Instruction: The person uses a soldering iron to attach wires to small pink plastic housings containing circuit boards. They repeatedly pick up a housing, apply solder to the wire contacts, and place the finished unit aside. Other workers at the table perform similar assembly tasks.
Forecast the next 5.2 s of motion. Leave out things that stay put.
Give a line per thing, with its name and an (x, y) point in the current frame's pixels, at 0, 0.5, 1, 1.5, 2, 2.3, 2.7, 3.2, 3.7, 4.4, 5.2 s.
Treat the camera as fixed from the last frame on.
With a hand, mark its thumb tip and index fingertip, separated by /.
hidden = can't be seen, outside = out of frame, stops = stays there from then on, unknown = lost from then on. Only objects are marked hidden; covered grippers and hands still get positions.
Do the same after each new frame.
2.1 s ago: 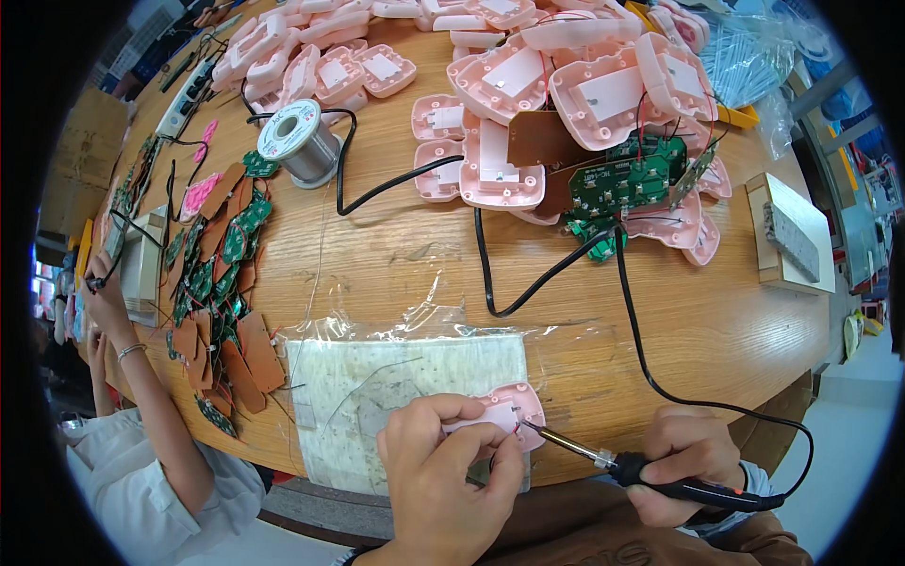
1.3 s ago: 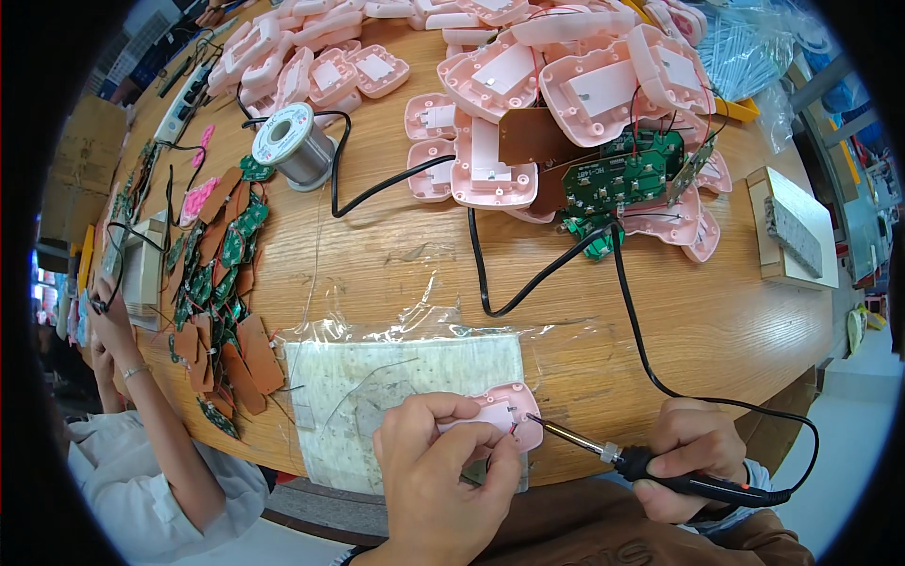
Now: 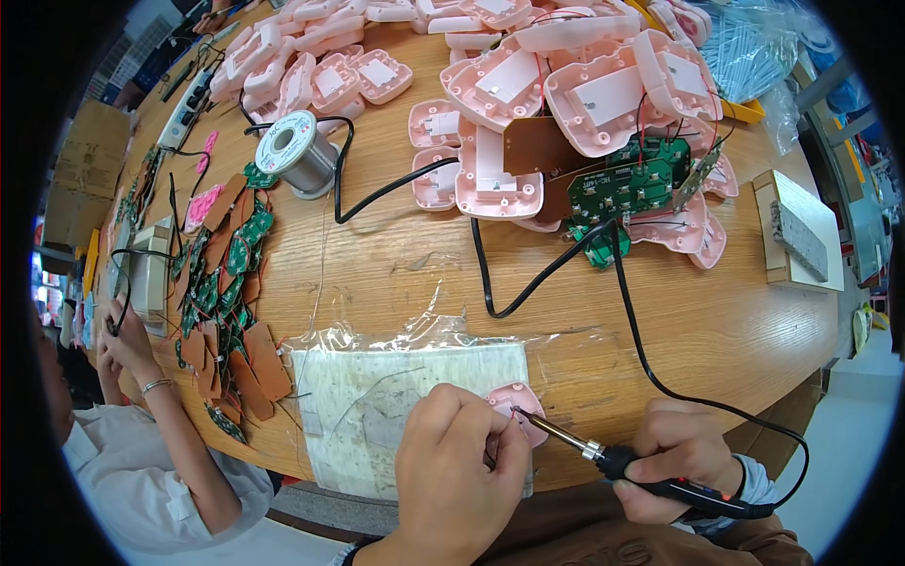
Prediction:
black soldering iron: (617, 463) (647, 451) (670, 446) (672, 426) (687, 404) (688, 399) (682, 414) (683, 414) (661, 426) (644, 441) (613, 467)
pink plastic housing: (511, 410) (512, 410) (506, 417) (578, 8) (585, 27) stops
pink plastic housing: hidden hidden hidden hidden hidden (312, 30) (469, 419) (486, 411) (463, 430) (482, 433) (480, 431)
left hand: (513, 426)/(501, 437) (506, 428)/(498, 433) (516, 436)/(496, 424) (606, 67)/outside (353, 50)/(316, 56) (308, 63)/(290, 29) (432, 458)/(455, 422) (473, 462)/(478, 427) (402, 406)/(396, 393) (487, 449)/(486, 441) (487, 450)/(486, 445)
right hand: (611, 492)/(637, 469) (639, 473)/(670, 453) (663, 467)/(692, 450) (665, 443)/(694, 430) (685, 415)/(710, 406) (686, 411)/(709, 401) (680, 433)/(708, 415) (680, 436)/(711, 415) (659, 450)/(692, 424) (638, 465)/(674, 436) (607, 493)/(635, 469)

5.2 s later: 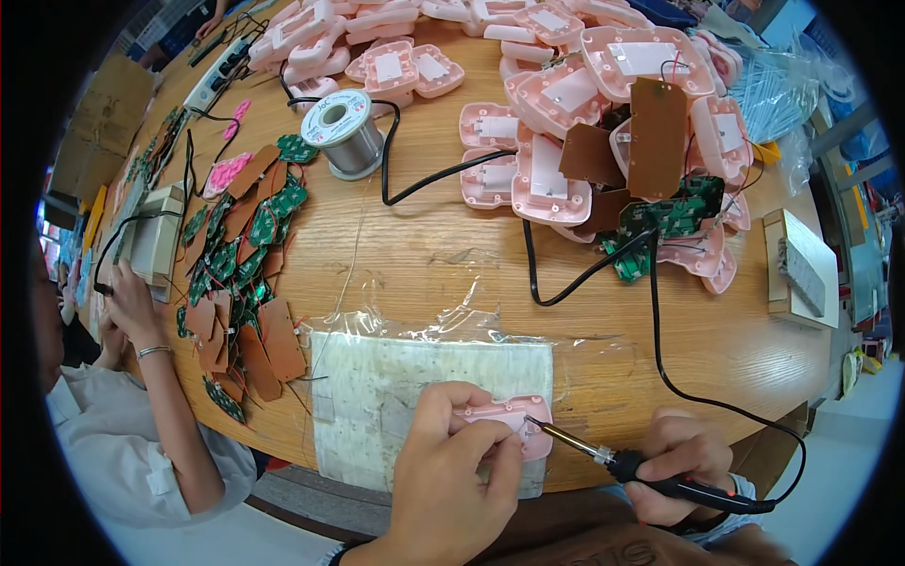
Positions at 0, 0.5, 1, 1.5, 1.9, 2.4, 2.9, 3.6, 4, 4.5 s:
black soldering iron: (626, 467) (637, 477) (636, 479) (635, 478) (666, 440) (660, 422) (665, 422) (669, 357) (749, 320) (749, 339)
brown and green circuit board with wires: (281, 340) (281, 340) (281, 340) (281, 340) (281, 340) (281, 348) (281, 355) (428, 406) (498, 497) outside
left hand: (508, 445)/(508, 440) (512, 454)/(509, 449) (514, 452)/(509, 450) (515, 454)/(510, 450) (401, 360)/(409, 319) (315, 336)/(297, 311) (283, 352)/(267, 318) (404, 428)/(397, 378) (439, 477)/(419, 443) (460, 548)/outside
right hand: (618, 492)/(648, 468) (632, 505)/(662, 479) (627, 504)/(650, 489) (624, 506)/(654, 487) (664, 468)/(697, 438) (661, 446)/(692, 417) (667, 447)/(697, 419) (562, 494)/(649, 410) (679, 407)/(738, 360) (666, 452)/(726, 395)

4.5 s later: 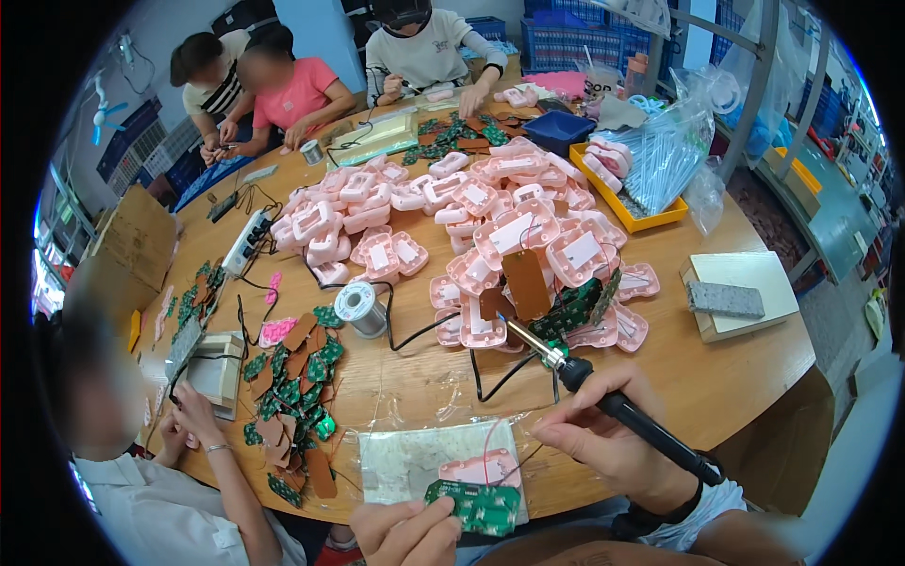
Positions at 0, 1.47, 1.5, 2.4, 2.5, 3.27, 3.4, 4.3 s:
black soldering iron: (575, 375) (615, 443) (611, 448) (583, 484) (579, 488) (583, 483) (582, 484) (583, 467)
pink plastic housing: (478, 470) (478, 470) (482, 473) (493, 473) (494, 473) (494, 473) (494, 474) (498, 464)
brown and green circuit board with wires: (474, 507) (462, 516) (470, 514) hidden hidden hidden hidden (498, 502)
left hand: (449, 518)/(451, 523) (478, 500)/(474, 494) (490, 496)/(484, 490) (495, 490)/(488, 491) (496, 490)/(488, 490) (494, 489)/(489, 490) (494, 490)/(490, 490) (493, 463)/(484, 469)
right hand: (540, 442)/(572, 407) (616, 468)/(641, 431) (611, 474)/(635, 438) (581, 502)/(593, 484) (581, 503)/(591, 487) (584, 501)/(595, 480) (582, 502)/(594, 482) (583, 483)/(595, 464)

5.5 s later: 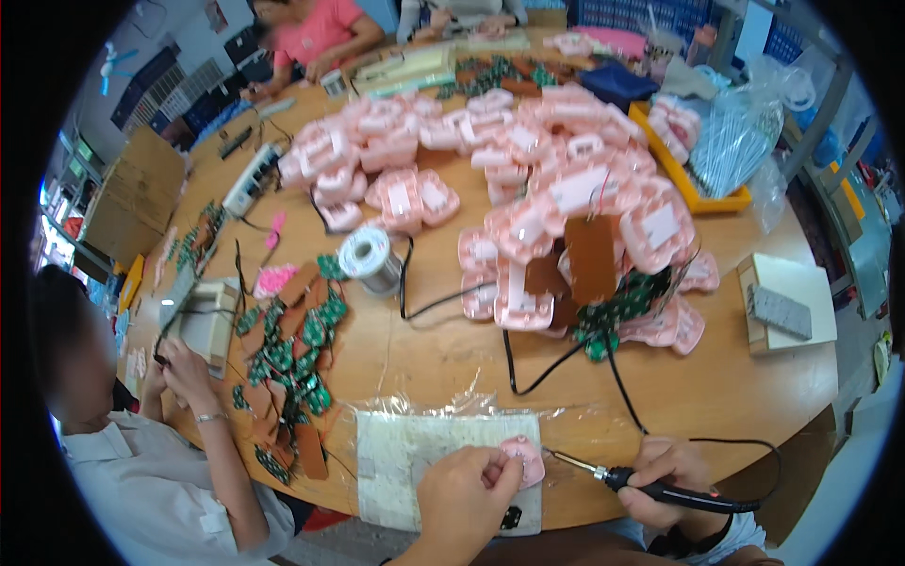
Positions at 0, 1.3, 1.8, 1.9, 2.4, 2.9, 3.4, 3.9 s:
black soldering iron: (619, 480) (649, 467) (637, 459) (644, 456) (664, 451) (651, 463) (676, 452) (700, 451)
pink plastic housing: (516, 461) (662, 277) stops
pink plastic housing: (400, 198) (400, 198) (402, 202) (402, 203) (495, 483) stops
thin silver solder wire: hidden hidden hidden hidden (377, 395) (367, 440) (362, 435) (359, 505)
left hand: (521, 474)/(500, 466) (535, 148)/(513, 138) (418, 196)/(384, 174) (423, 239)/(401, 196) (363, 452)/(356, 435) (359, 492)/(352, 484) (346, 470)/(337, 472) outside
right hand: (618, 492)/(637, 480) (647, 475)/(666, 466) (639, 468)/(658, 461) (640, 465)/(661, 452) (666, 462)/(687, 441) (653, 477)/(676, 458) (676, 465)/(700, 451) (718, 477)/(716, 434)

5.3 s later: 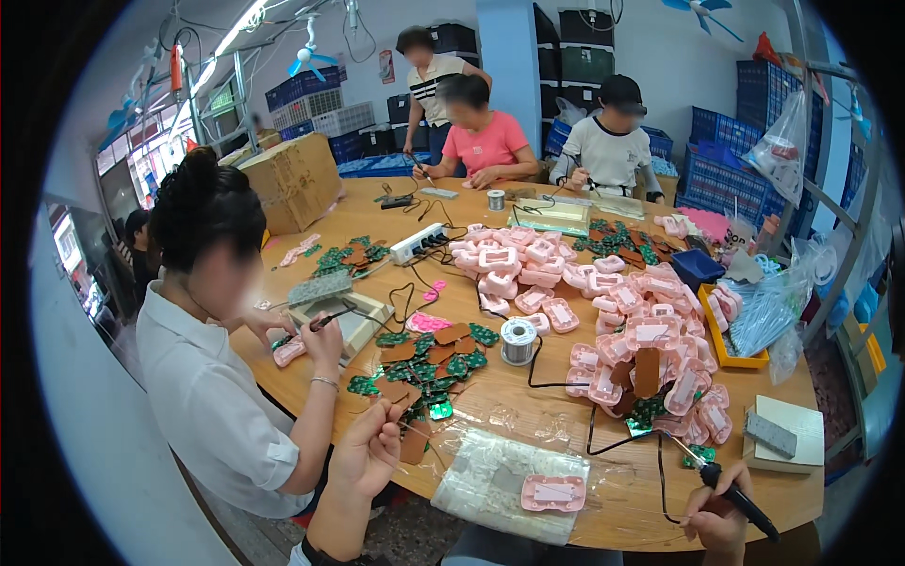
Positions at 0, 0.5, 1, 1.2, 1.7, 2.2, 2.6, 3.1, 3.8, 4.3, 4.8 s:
black soldering iron: (713, 475) (625, 495) (721, 472) (764, 464) (644, 519) (688, 492) (648, 507) (628, 499) (646, 517) (624, 517) (621, 521)
thin silver solder wire: (438, 456) (574, 544) (458, 519) (505, 544) (604, 564) (542, 558) (594, 543) (594, 528) (562, 495) stops
left hand: (370, 406)/(382, 403) (566, 555)/(574, 534) (297, 462)/(303, 462) (288, 480)/(288, 481) outside/(598, 565) (387, 549)/(398, 545) (562, 553)/(573, 544) (577, 527)/(581, 520) (550, 502)/(549, 497) stops
right hand: (695, 518)/(725, 483) (592, 543)/(620, 521) (697, 526)/(731, 488) (746, 510)/(775, 480) (622, 564)/(638, 549) (664, 534)/(683, 521) (626, 547)/(632, 535) (608, 535)/(613, 520) (643, 530)/(664, 509) (619, 532)/(638, 510) (617, 537)/(631, 521)

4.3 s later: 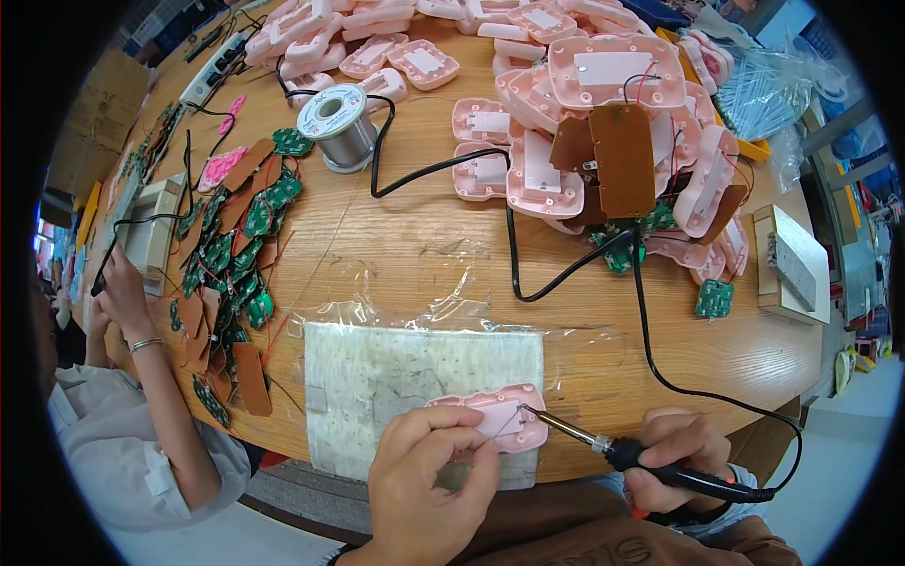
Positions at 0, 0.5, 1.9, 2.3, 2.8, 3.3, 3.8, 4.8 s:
black soldering iron: (625, 454) (619, 459) (697, 415) (674, 401) (703, 398) (743, 356) (737, 366) (704, 392)
brown and green circuit board with wires: (249, 164) (249, 164) (249, 164) (268, 162) (316, 280) (636, 405) (671, 426) (538, 539)
left hand: (486, 446)/(479, 437) (486, 448)/(480, 437) (391, 143)/(378, 128) (259, 179)/(238, 174) (277, 323)/(273, 294) (539, 467)/(528, 406) (591, 473)/(596, 455) (559, 477)/(555, 453)
right hand: (618, 477)/(650, 451) (616, 485)/(639, 470) (698, 433)/(726, 409) (679, 419)/(707, 394) (695, 458)/(692, 411) (663, 422)/(733, 391) (648, 457)/(715, 405) (631, 495)/(675, 431)

